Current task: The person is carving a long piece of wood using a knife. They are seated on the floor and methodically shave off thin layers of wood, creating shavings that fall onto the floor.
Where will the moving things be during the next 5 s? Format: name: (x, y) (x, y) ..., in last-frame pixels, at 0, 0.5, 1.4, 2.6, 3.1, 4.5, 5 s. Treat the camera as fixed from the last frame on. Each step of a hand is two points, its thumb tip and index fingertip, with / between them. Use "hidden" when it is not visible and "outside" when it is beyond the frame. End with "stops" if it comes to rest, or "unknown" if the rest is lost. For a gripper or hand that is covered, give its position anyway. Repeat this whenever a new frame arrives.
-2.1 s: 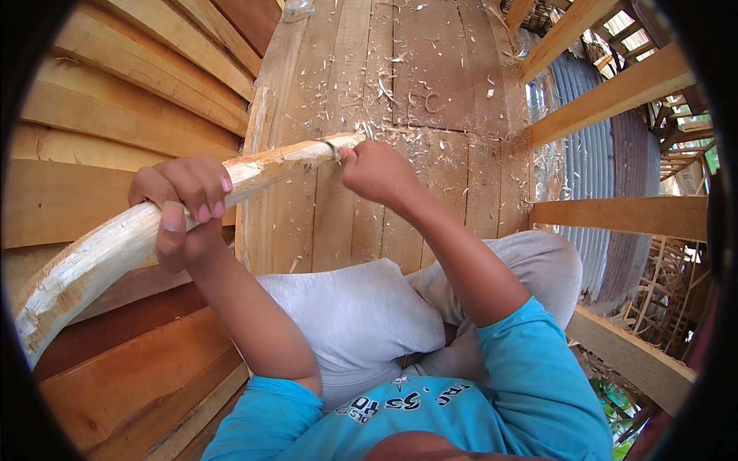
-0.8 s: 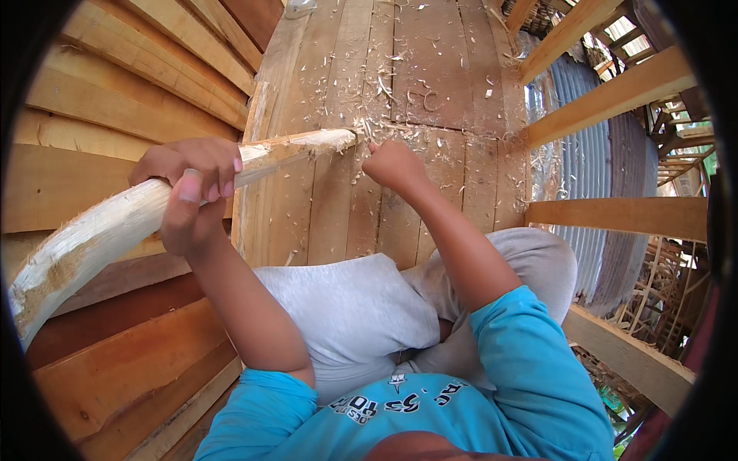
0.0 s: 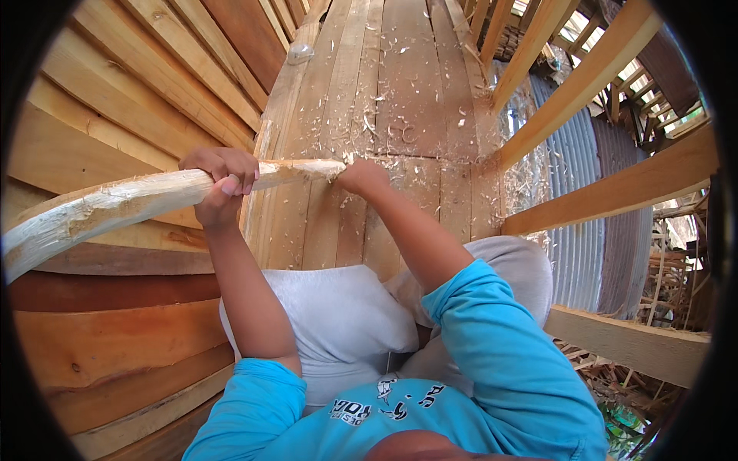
long pale wooden stick: (190, 187) (185, 196) (193, 172) (182, 161) (186, 163) (195, 155) (179, 170)
carving knife: (347, 165) (348, 161) (379, 172) (327, 180) (316, 168) (355, 142) (326, 168)
left hand: (230, 184)/(217, 185) (229, 186)/(222, 193) (228, 160)/(220, 162) (210, 130)/(204, 145) (211, 131)/(207, 145) (235, 132)/(223, 144) (210, 142)/(200, 152)
right hand: (344, 179)/(352, 176) (363, 178)/(372, 179) (387, 176)/(398, 187) (340, 173)/(347, 193) (335, 168)/(343, 190) (370, 148)/(377, 166) (334, 177)/(346, 199)

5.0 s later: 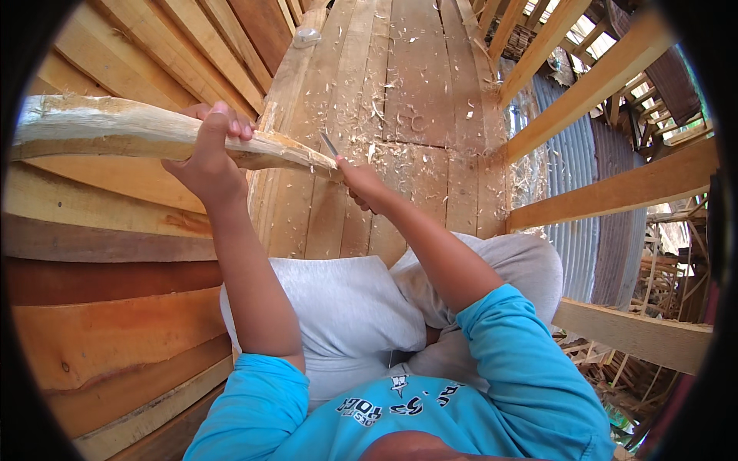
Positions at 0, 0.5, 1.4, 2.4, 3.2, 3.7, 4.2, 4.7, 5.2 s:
long pale wooden stick: (184, 136) (174, 149) (186, 172) (197, 150) (172, 159) (157, 159) (152, 159) (155, 161) (160, 161)
carving knife: (333, 150) (379, 104) (318, 153) (332, 143) (331, 148) (316, 154) (317, 169) (296, 158) (296, 158)
left hand: (222, 107)/(210, 117) (203, 119)/(198, 128) (229, 166)/(214, 167) (220, 160)/(185, 102) (200, 137)/(189, 137) (182, 138)/(173, 139) (177, 137)/(170, 139) (183, 143)/(174, 142) (189, 139)/(176, 139)
right hand: (342, 160)/(353, 183) (374, 126)/(385, 136) (339, 161)/(341, 170) (344, 148)/(344, 165) (346, 150)/(352, 165) (330, 167)/(337, 158) (322, 185)/(330, 198) (327, 160)/(332, 179) (324, 156)/(328, 177)

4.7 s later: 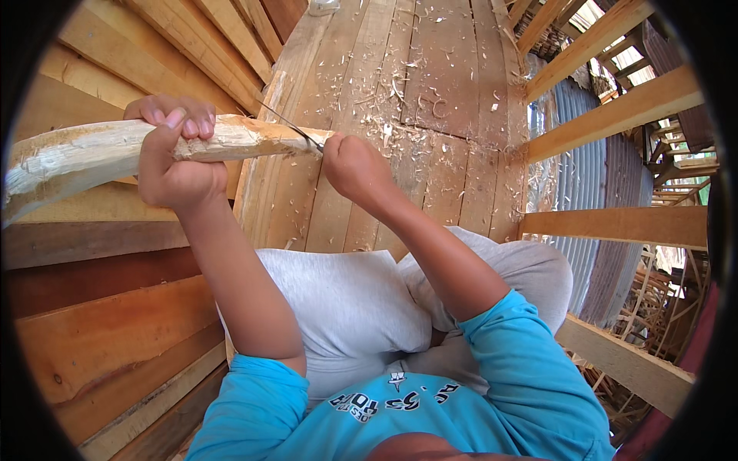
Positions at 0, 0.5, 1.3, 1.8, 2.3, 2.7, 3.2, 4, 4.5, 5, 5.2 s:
long pale wooden stick: (136, 146) (141, 148) (140, 145) (150, 137) (145, 137) (139, 150) (145, 142) (143, 139) (141, 141) (143, 154) (145, 147)
carving knife: (306, 136) (306, 136) (307, 137) (338, 136) (332, 133) (303, 137) (335, 138) (353, 144) (333, 133) (305, 138) (321, 141)
left hand: (171, 123)/(160, 121) (178, 118)/(163, 118) (177, 118)/(162, 118) (185, 114)/(168, 109) (180, 112)/(163, 112) (176, 115)/(159, 118) (185, 116)/(166, 111) (178, 108)/(160, 111) (173, 112)/(157, 116) (183, 116)/(164, 117) (184, 118)/(165, 116)
right hand: (341, 141)/(343, 162) (338, 137)/(340, 160) (333, 139)/(338, 159) (348, 149)/(351, 155) (350, 137)/(349, 161) (336, 137)/(338, 159) (351, 142)/(354, 163) (364, 158)/(364, 165) (350, 146)/(352, 157) (340, 143)/(344, 157) (341, 142)/(342, 160)

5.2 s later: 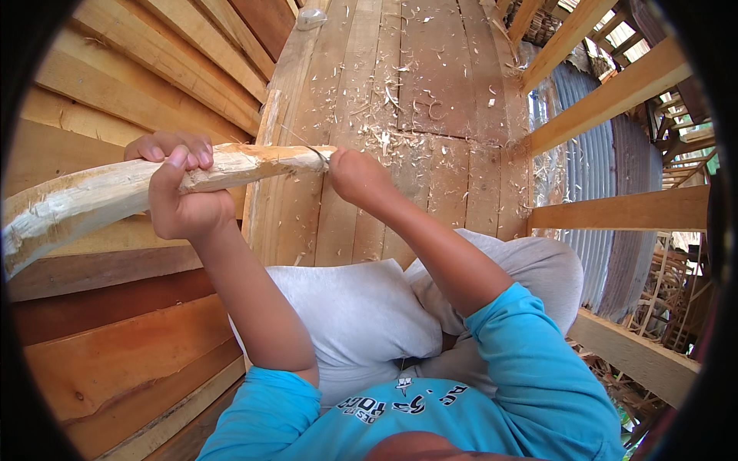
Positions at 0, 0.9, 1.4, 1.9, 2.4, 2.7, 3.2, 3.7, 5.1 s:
long pale wooden stick: (144, 187) (155, 186) (152, 210) (160, 220) (153, 229) (154, 227) (162, 220) (153, 223) (143, 203)
carving knife: (319, 156) (332, 149) (317, 148) (330, 145) (325, 156) (334, 155) (338, 144) (321, 154) (347, 134)
left hand: (175, 158)/(159, 156) (188, 170)/(162, 154) (200, 212)/(170, 198) (214, 225)/(181, 209) (213, 234)/(182, 224) (211, 234)/(180, 223) (219, 231)/(185, 219) (207, 230)/(176, 215) (174, 184)/(154, 171)
right hand: (339, 155)/(342, 173) (355, 160)/(359, 171) (343, 158)/(347, 169) (355, 155)/(360, 163) (347, 155)/(353, 164) (345, 153)/(354, 165) (358, 153)/(360, 163) (355, 157)/(357, 164) (350, 160)/(358, 158)

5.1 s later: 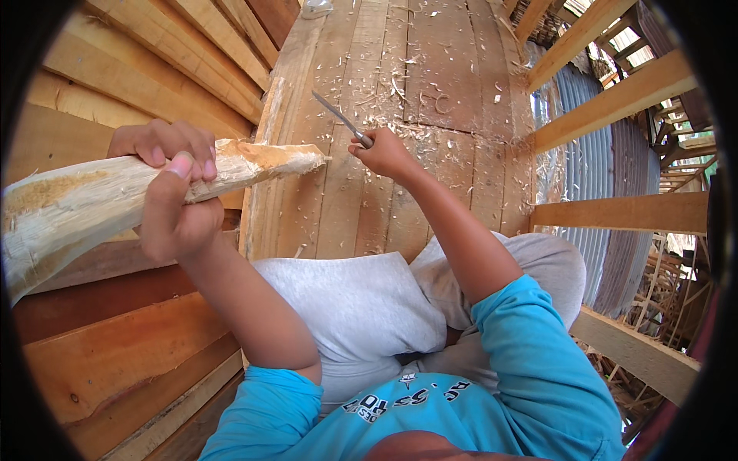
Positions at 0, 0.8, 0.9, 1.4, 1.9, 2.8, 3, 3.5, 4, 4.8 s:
long pale wooden stick: (141, 188) (130, 187) (129, 188) (129, 187) (131, 188) (163, 200) (169, 200) (160, 208) (160, 208) (115, 205)
carving knife: (349, 126) (354, 132) (353, 132) (355, 133) (356, 133) (400, 84) (382, 139) (349, 179) (340, 175) (314, 251)
handful of wood shavings: hidden hidden hidden hidden hidden hidden hidden (375, 125) (370, 147) (363, 159)
left hand: (176, 167)/(154, 153) (154, 178)/(139, 164) (155, 178)/(140, 164) (159, 177)/(144, 166) (160, 175)/(145, 164) (122, 196)/(111, 179) (109, 212)/(99, 198) (105, 225)/(90, 211) (110, 213)/(98, 200) (147, 181)/(133, 175)
right hand: (352, 151)/(360, 150) (358, 158)/(367, 157) (357, 158)/(369, 156) (361, 159)/(372, 157) (365, 156)/(372, 156) (399, 101)/(405, 109) (392, 149)/(398, 153) (365, 175)/(373, 119) (385, 170)/(367, 137) (373, 179)/(370, 176)

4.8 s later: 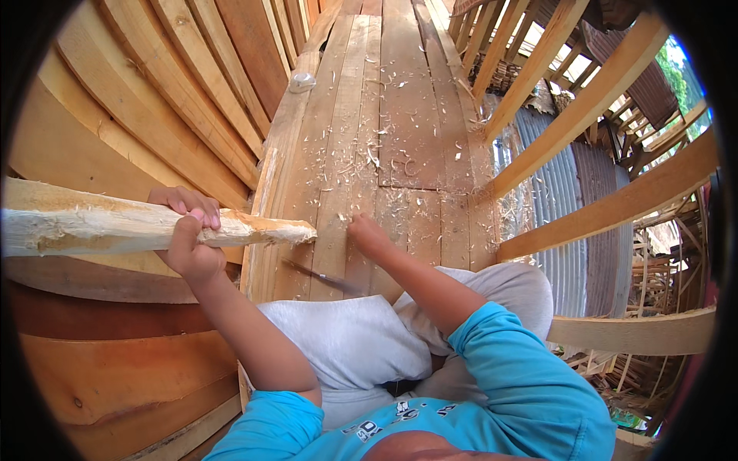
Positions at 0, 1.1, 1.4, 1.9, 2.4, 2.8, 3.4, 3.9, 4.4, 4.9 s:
long pale wooden stick: (161, 227) (180, 132) (197, 140) (200, 159) (177, 165) (189, 161) (165, 178) (150, 194) (152, 192) (141, 198)
handful of wood shavings: (347, 219) hidden outside (519, 455) (514, 407) hidden hidden hidden hidden hidden
left hand: (193, 213)/(180, 207) (210, 127)/(205, 123) (210, 121)/(208, 115) (196, 132)/(191, 127) (177, 133)/(168, 130) (188, 135)/(182, 136) (178, 162)/(169, 160) (186, 187)/(172, 176) (181, 186)/(169, 177) (177, 188)/(165, 180)
right hand: (356, 236)/(354, 233) outside outside outside (520, 416)/(523, 407) (492, 437)/(489, 436) (502, 440)/(497, 434) (433, 186)/(439, 184) (356, 234)/(359, 224) (338, 276)/(341, 276)

